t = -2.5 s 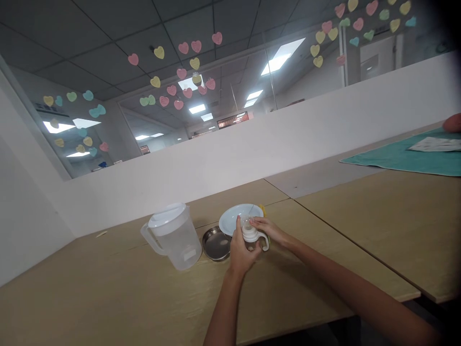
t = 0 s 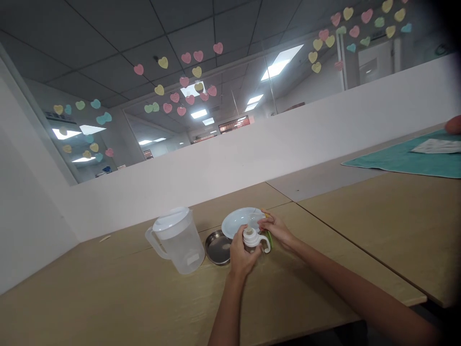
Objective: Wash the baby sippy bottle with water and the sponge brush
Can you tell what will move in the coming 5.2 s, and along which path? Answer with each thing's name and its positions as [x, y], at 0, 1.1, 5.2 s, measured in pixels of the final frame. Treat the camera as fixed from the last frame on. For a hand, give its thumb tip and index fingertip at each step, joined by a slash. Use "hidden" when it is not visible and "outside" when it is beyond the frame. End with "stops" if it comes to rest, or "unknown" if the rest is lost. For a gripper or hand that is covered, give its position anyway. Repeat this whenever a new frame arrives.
right hand: [259, 224]/[261, 211] [256, 228]/[252, 225] [226, 223]/[226, 188]

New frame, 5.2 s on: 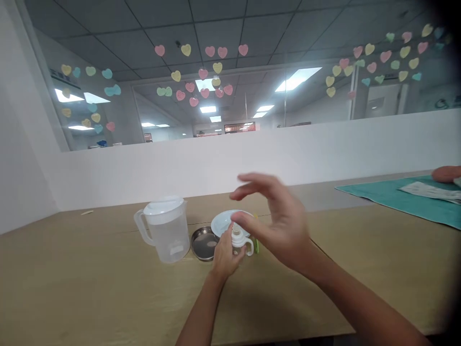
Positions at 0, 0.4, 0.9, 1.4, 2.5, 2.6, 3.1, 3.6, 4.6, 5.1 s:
white screw collar with nipple: [238, 235] [234, 234] [235, 236] [236, 233] [248, 224] [247, 224] [259, 214] [267, 215] [254, 224] [257, 224]
right hand: [234, 216]/[238, 183] [230, 236]/[233, 224] [239, 233]/[238, 218] [235, 236]/[236, 221] [241, 229]/[242, 221] [241, 230]/[242, 221] [258, 216]/[260, 210] [266, 213]/[270, 212] [246, 226]/[250, 221] [249, 222]/[255, 222]

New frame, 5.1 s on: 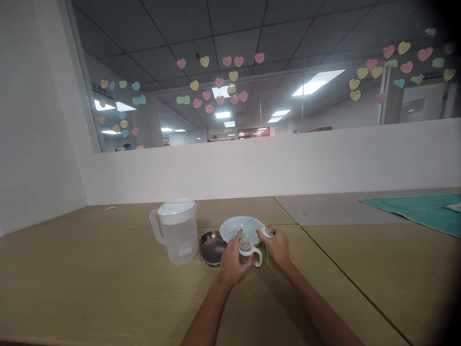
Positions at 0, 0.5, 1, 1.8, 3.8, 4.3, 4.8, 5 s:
right hand: [259, 230]/[266, 231] [259, 231]/[270, 229] [264, 233]/[267, 228] [270, 239]/[265, 234] [266, 230]/[266, 226] [263, 232]/[263, 229] [257, 233]/[260, 229] [263, 231]/[266, 226]

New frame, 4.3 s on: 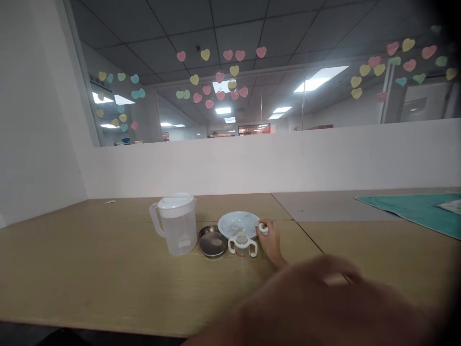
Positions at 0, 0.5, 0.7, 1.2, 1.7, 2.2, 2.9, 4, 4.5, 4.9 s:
white screw collar with nipple: [264, 229] [260, 229] [262, 227] [251, 232] hidden hidden hidden hidden hidden hidden
translucent pitcher with white lid: [179, 224] [179, 224] [179, 224] [179, 224] [177, 226] [185, 220] [209, 217] [208, 215] [184, 216] [178, 219]
left hand: [327, 301]/[331, 292] [222, 236]/[227, 226] [217, 233]/[220, 225] [217, 232]/[211, 222] [196, 228]/[165, 236] [194, 230]/[172, 225] [206, 233]/[202, 220] [204, 232]/[187, 221] [196, 230]/[169, 229] [193, 229]/[165, 232]
right hand: [259, 227]/[259, 224] [253, 228]/[256, 224] [259, 226]/[262, 222] [247, 233]/[247, 228] [256, 227]/[251, 233] [245, 236]/[249, 250] stops

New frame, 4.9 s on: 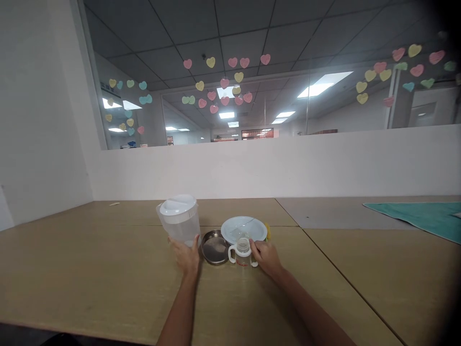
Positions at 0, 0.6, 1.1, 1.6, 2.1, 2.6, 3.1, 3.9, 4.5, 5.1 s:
clear plastic bottle cap: hidden hidden hidden hidden [230, 235] [226, 233] [227, 233] [216, 233] [215, 239] [222, 234]
yellow sponge brush with green handle: [268, 234] [268, 234] [268, 234] [268, 235] [271, 231] [273, 211] [251, 220] [253, 222] [253, 229] [254, 234]
left hand: [197, 233]/[169, 235] [197, 232]/[165, 235] [233, 233]/[240, 231] [241, 235]/[244, 236] [236, 231]/[237, 231] [230, 230]/[231, 229] [228, 229]/[231, 230] [218, 232]/[216, 231] [219, 239]/[218, 236] [231, 237]/[232, 234]
right hand: [251, 241]/[255, 255] [259, 234]/[257, 249] [265, 237]/[265, 245] [267, 239]/[265, 247] [273, 245]/[270, 239] [276, 229]/[272, 223] [266, 236]/[258, 229] [268, 235]/[264, 230] [268, 237]/[261, 233] [272, 238]/[265, 237]

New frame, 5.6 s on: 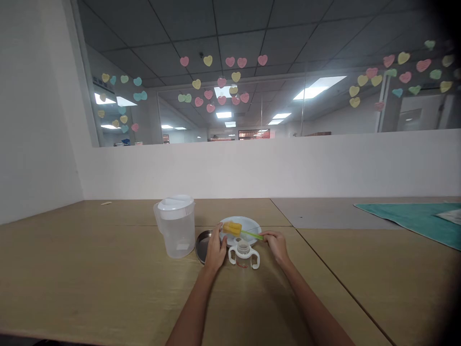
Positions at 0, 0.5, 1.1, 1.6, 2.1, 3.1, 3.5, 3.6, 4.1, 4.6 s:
clear plastic bottle cap: [223, 231] [226, 236] [209, 239] [206, 238] stops
white screw collar with nipple: [237, 238] [237, 238] [237, 238] [237, 238] [228, 235] [211, 229] [211, 244] [211, 244] hidden hidden
yellow sponge brush with green handle: [243, 232] [245, 236] [248, 227] [255, 221] [257, 220] [254, 220] [254, 220] [253, 221] [253, 235] [246, 239]
left hand: [225, 236]/[223, 223] [226, 234]/[226, 227] [206, 242]/[208, 238] [213, 235]/[215, 230] [242, 235]/[244, 233] [210, 229]/[211, 223] [206, 244]/[209, 240] [207, 246]/[210, 242] [218, 240]/[225, 232] [227, 239]/[232, 236]
right hand: [266, 237]/[258, 236] [268, 242]/[258, 236] [272, 239]/[265, 233] [275, 238]/[269, 229] [276, 235]/[271, 227] [274, 238]/[266, 235] [276, 238]/[268, 234] [276, 238]/[268, 234] [273, 238]/[269, 239] [268, 241]/[263, 243]

